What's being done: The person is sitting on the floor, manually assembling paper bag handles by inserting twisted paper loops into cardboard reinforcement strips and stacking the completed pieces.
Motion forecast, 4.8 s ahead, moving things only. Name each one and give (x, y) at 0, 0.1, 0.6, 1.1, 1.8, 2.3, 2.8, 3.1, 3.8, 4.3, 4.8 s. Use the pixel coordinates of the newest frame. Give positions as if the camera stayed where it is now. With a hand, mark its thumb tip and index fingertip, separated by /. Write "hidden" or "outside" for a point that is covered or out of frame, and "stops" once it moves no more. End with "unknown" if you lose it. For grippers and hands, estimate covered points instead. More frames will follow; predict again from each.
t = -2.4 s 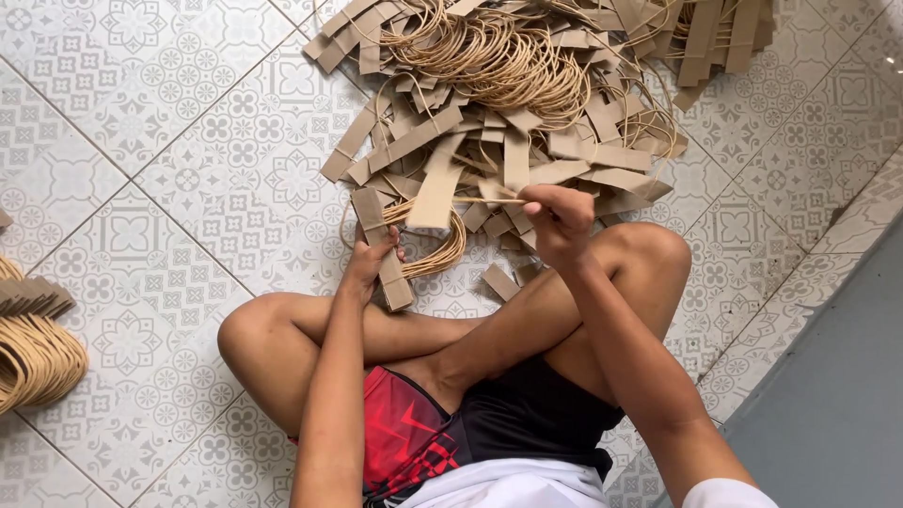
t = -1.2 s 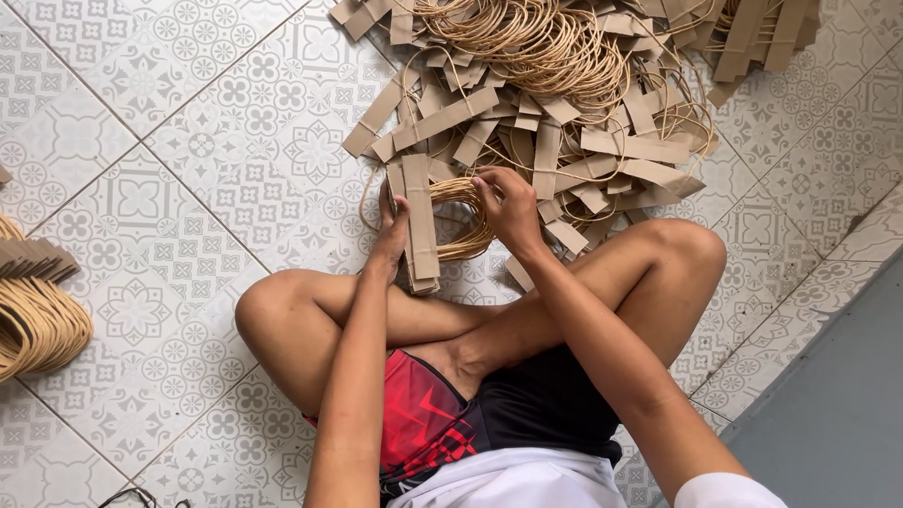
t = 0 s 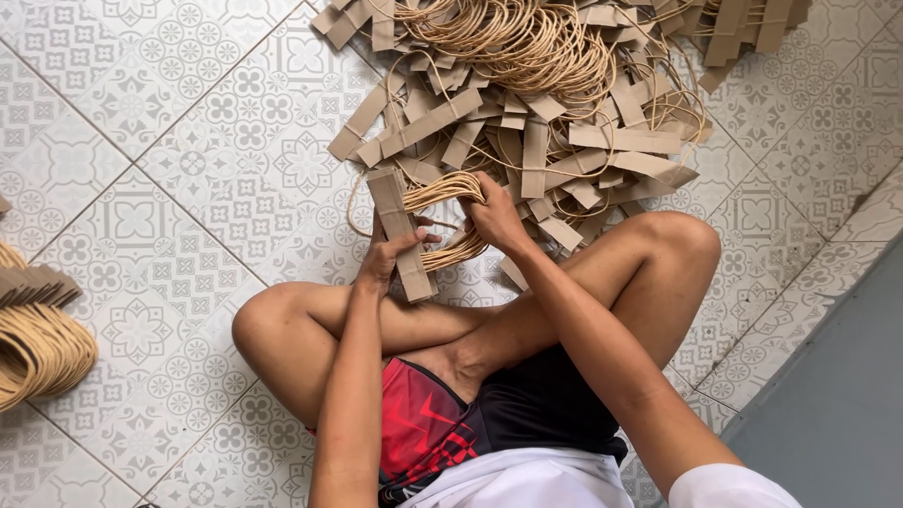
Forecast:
stacked bundle of paper bag handles: (420, 230) (422, 233) (413, 231) (414, 224) (421, 225) (422, 223) (427, 222) (427, 226) (429, 222) (448, 216) (455, 212)
paper loop handle with cardboard strip: (535, 158) (535, 158) (535, 158) (519, 159) (422, 192) (405, 219) hidden hidden hidden hidden hidden
left hand: (425, 234)/(406, 202) (427, 244)/(419, 224) (417, 233)/(403, 209) (419, 220)/(389, 194) (417, 217)/(382, 200) (401, 202)/(369, 192) (433, 250)/(409, 213) (437, 248)/(403, 209) (435, 245)/(410, 222) (443, 235)/(422, 218) (461, 241)/(433, 224)
right hand: (466, 202)/(458, 189) (463, 201)/(457, 189) (450, 210)/(457, 181) (552, 208)/(553, 195) (477, 224)/(474, 220) (458, 240)/(455, 242) (455, 225)/(465, 171) (477, 216)/(453, 189) (428, 282)/(428, 198) (418, 236)/(450, 176) (418, 219)/(419, 185)

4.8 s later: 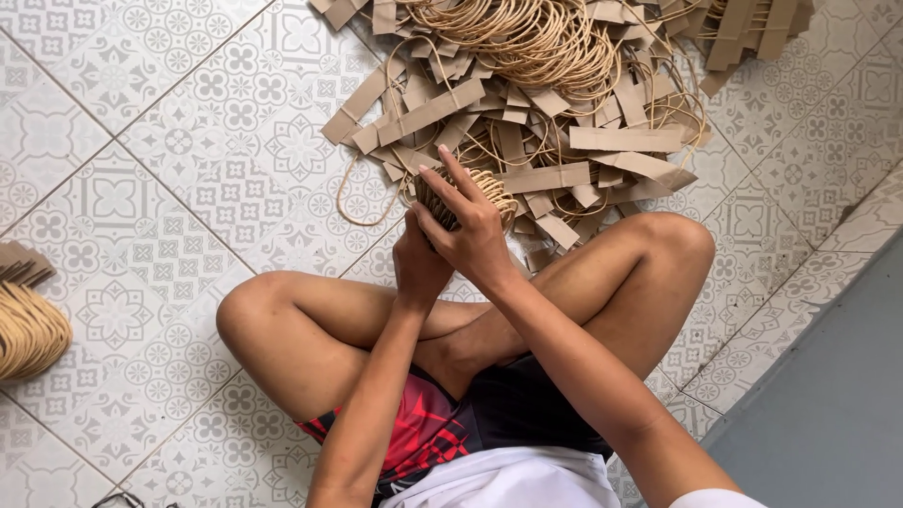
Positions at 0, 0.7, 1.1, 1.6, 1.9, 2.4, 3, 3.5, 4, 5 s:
stacked bundle of paper bag handles: (454, 202) (456, 200) (421, 230) (430, 242) (364, 220) (357, 213) (363, 206) (381, 203) (397, 203) (382, 199)
paper loop handle with cardboard strip: hidden hidden hidden (468, 232) (468, 232) (451, 236) (462, 250) (477, 263) (386, 210) (364, 195)
left hand: (459, 231)/(430, 213) (459, 232)/(432, 216) (437, 231)/(407, 201) (435, 245)/(420, 216) (365, 214)/(365, 209) (356, 205)/(350, 209) (364, 203)/(357, 200) (378, 198)/(357, 189) (375, 193)/(351, 178) (387, 194)/(346, 169)
right hand: (416, 207)/(418, 172) (414, 210)/(416, 172) (437, 237)/(448, 140) (471, 210)/(477, 210) (478, 181)/(453, 178) (445, 252)/(442, 231) (447, 261)/(449, 256) (464, 259)/(478, 268) (475, 169)/(464, 174) (388, 235)/(389, 205)

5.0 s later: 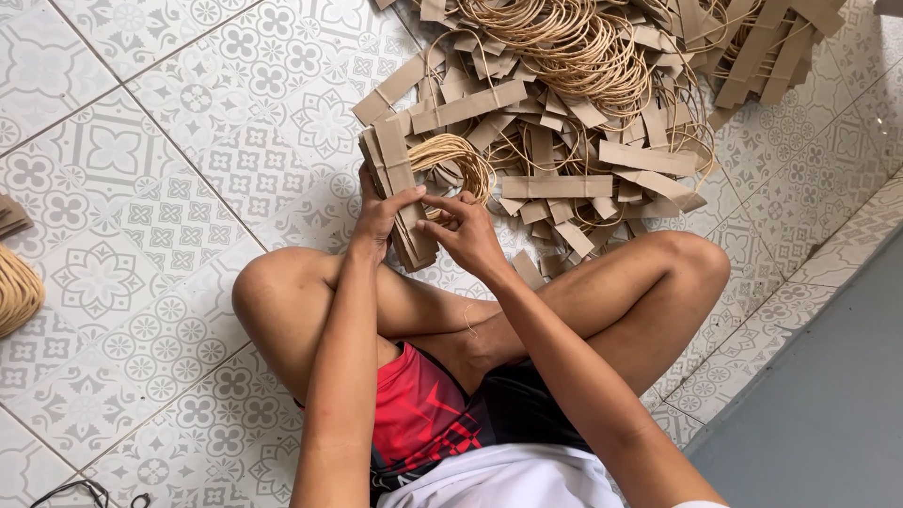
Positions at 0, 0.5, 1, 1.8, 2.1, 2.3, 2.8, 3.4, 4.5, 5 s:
stacked bundle of paper bag handles: (416, 190) (437, 215) (442, 217) (445, 223) (445, 221) (441, 216) (446, 219) (429, 215) (427, 207) (397, 200)
plain cardboard strip: hidden (535, 277) (535, 277) (535, 277) (535, 277) (535, 277) (535, 277) (542, 283) (537, 225) (507, 227)
left hand: (427, 185)/(381, 155) (440, 215)/(422, 171) (444, 221)/(428, 169) (452, 225)/(430, 175) (450, 226)/(430, 175) (443, 222)/(421, 175) (451, 222)/(431, 174) (433, 215)/(414, 185) (432, 200)/(402, 181) (397, 184)/(384, 192)
right hand: (417, 228)/(422, 198) (468, 210)/(472, 159) (477, 207)/(474, 164) (467, 216)/(463, 162) (467, 200)/(471, 182) (471, 203)/(477, 196) (488, 208)/(492, 203) (525, 280)/(522, 264) (581, 205)/(583, 198) (557, 216)/(558, 205)

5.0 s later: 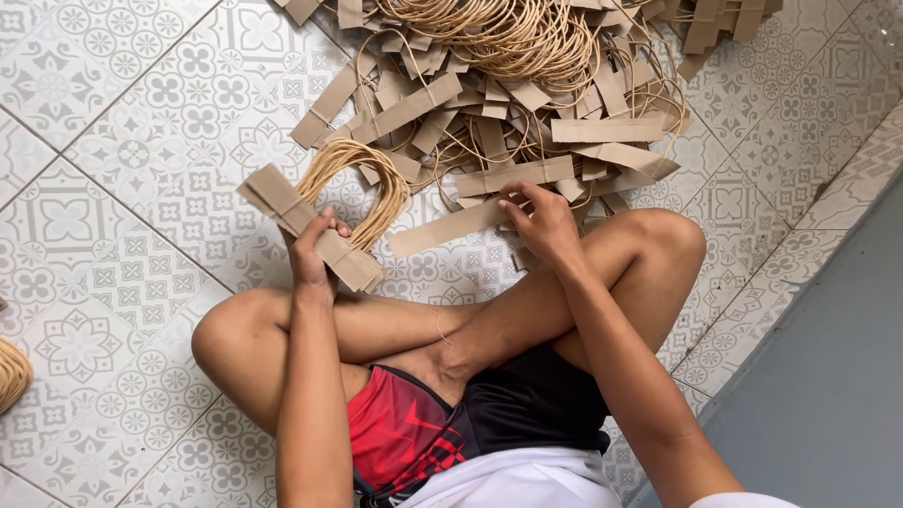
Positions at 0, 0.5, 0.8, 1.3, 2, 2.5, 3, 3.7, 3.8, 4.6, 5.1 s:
stacked bundle of paper bag handles: (330, 219) (316, 207) (323, 197) (328, 198) (360, 220) (383, 244) (390, 252) (387, 238) (384, 224) (395, 254) (420, 263)
plain cardboard strip: (450, 226) (421, 229) (421, 229) (421, 229) (421, 229) (421, 229) (421, 229) (421, 229) (421, 229) hidden hidden
paper loop handle with cardboard strip: (406, 110) (406, 110) (406, 110) (405, 129) (391, 180) (366, 238) hidden hidden hidden hidden hidden
left hand: (326, 203)/(316, 213) (307, 199)/(315, 213) (321, 191)/(317, 202) (325, 187)/(319, 193) (348, 221)/(314, 177) (387, 243)/(365, 218) (386, 249)/(386, 241) (386, 237)/(385, 225) (383, 236)/(380, 216) (444, 258)/(356, 188) (452, 286)/(406, 196)
right hand: (501, 205)/(502, 194) (411, 190)/(400, 161) (399, 147)/(391, 123) (424, 137)/(413, 106) (400, 237)/(410, 185) (383, 301)/(374, 249) (435, 222)/(432, 208) (420, 234)/(411, 175) (413, 234)/(376, 166) (346, 217)/(342, 178) (375, 239)/(371, 175)

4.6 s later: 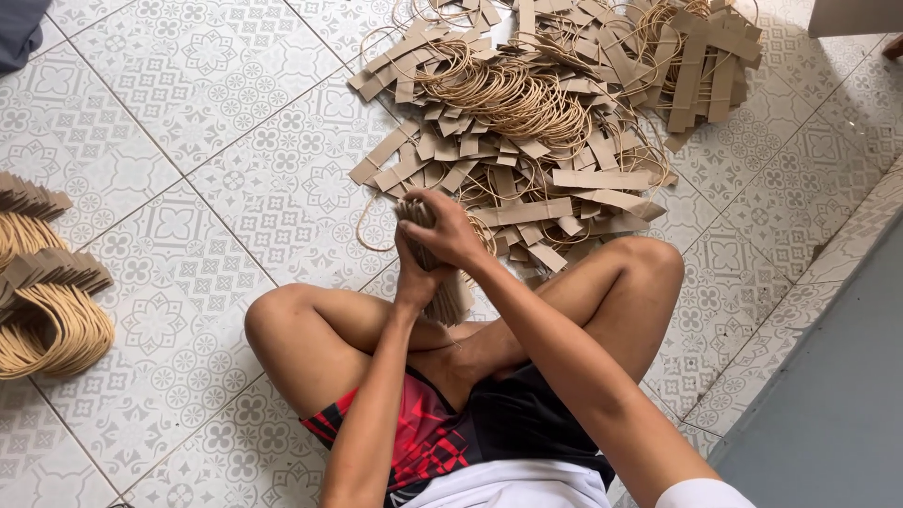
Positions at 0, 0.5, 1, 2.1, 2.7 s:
stacked bundle of paper bag handles: (435, 258) (454, 254) (458, 258) (418, 221) (424, 228)
left hand: (474, 259)/(411, 207) (478, 275)/(447, 211) (483, 266)/(429, 192) (436, 211)/(368, 214) (448, 215)/(393, 213)
right hand: (401, 227)/(401, 198) (422, 226)/(424, 181) (427, 221)/(427, 190) (558, 211)/(505, 195) (549, 195)/(495, 195)

